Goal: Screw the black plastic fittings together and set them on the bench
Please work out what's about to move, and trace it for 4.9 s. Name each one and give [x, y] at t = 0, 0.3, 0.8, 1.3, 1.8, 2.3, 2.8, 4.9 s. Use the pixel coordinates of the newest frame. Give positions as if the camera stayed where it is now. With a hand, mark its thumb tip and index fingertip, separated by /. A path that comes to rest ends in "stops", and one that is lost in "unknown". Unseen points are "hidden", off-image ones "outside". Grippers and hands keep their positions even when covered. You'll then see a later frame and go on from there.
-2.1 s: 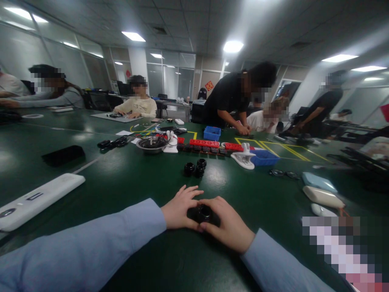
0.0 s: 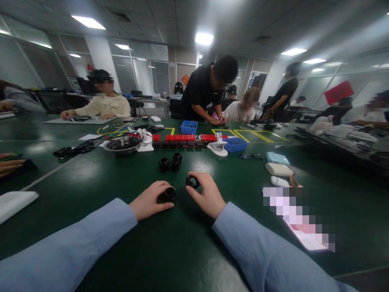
black plastic ring nut: [192, 182] [191, 192] [189, 195] [188, 192] [188, 192] [189, 191] stops
left hand: [173, 204]/[175, 191] [173, 204]/[174, 192] [172, 206]/[174, 183] [170, 204]/[173, 178] [172, 203]/[173, 181] [172, 201]/[173, 184] [173, 201]/[173, 188] unknown
right hand: [188, 187]/[188, 175] [188, 194]/[185, 183] [182, 205]/[184, 185] [186, 191]/[184, 187] [186, 192]/[184, 187] [186, 194]/[184, 187] [185, 194]/[184, 188] [186, 197]/[185, 188]

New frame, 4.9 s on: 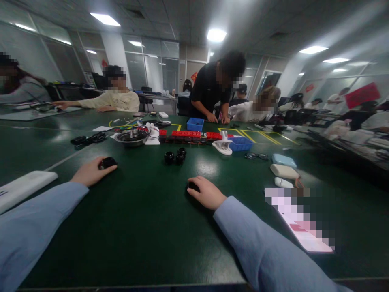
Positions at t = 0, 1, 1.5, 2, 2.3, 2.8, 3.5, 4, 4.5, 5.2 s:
black plastic ring nut: [192, 187] [192, 187] [192, 187] [191, 186] hidden hidden hidden [138, 171] [85, 146] [92, 148]
right hand: [188, 189]/[187, 181] [189, 191]/[187, 181] [188, 191]/[187, 182] [189, 187]/[187, 180] [203, 170]/[196, 172] [196, 176]/[194, 174] [194, 180]/[193, 175] [195, 180]/[194, 177] [195, 182]/[194, 175] [195, 184]/[193, 180]

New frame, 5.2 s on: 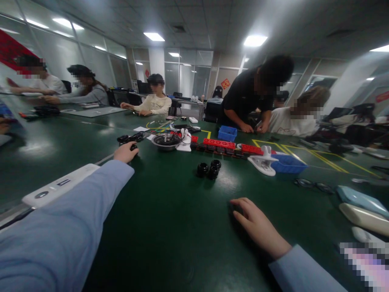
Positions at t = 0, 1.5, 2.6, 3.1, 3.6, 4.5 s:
black plastic fitting with nut: [216, 165] [216, 165] [213, 166] [214, 165] [219, 169] [233, 199]
left hand: [138, 148]/[136, 142] [160, 152]/[142, 134] [205, 165]/[201, 143] [203, 168]/[200, 145] [213, 182]/[212, 158] [237, 222]/[241, 195]
right hand: [235, 210]/[229, 202] [232, 192]/[231, 186] [210, 159]/[210, 160] [214, 158]/[215, 159] [220, 161]/[222, 162] [235, 186]/[238, 184]

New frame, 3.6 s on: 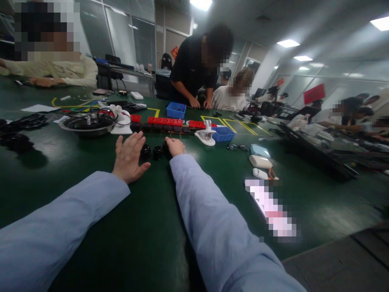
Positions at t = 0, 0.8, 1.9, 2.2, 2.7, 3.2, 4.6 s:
black plastic fitting with nut: [167, 148] [179, 173] hidden hidden hidden hidden [147, 194]
left hand: [150, 163]/[145, 137] [172, 193]/[172, 168] [149, 182]/[142, 172] [144, 185]/[140, 178] [146, 180]/[142, 175] unknown
right hand: [166, 140]/[169, 140] [179, 161]/[183, 159] [167, 189]/[173, 185] [164, 194]/[170, 189] [148, 193]/[154, 184] [150, 176]/[156, 172] [140, 199]/[143, 182]

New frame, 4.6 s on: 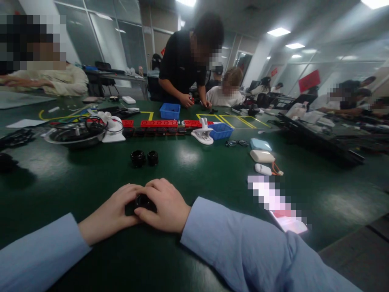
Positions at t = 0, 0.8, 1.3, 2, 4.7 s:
black plastic fitting with nut: [143, 204] [142, 205] [136, 212] [146, 205] [150, 204]
left hand: [142, 214]/[148, 201] [142, 213]/[150, 200] [140, 214]/[150, 201] [148, 221]/[150, 202] [149, 219]/[150, 198]
right hand: [134, 213]/[137, 193] [140, 210]/[136, 197] [134, 224]/[130, 217] [143, 205]/[157, 205] [132, 206]/[135, 189]

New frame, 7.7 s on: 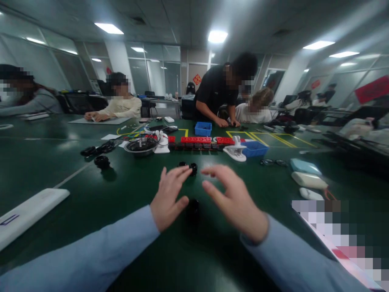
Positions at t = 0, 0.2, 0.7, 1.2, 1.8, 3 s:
left hand: [187, 201]/[190, 172] [190, 228]/[190, 195] [189, 220]/[193, 207] [189, 222]/[193, 209] [190, 226]/[193, 207] [192, 225]/[193, 208]
right hand: [203, 187]/[202, 177] [191, 211]/[191, 194] [192, 213]/[185, 204] [191, 232]/[197, 234] [199, 197]/[196, 194] [191, 220]/[185, 206]

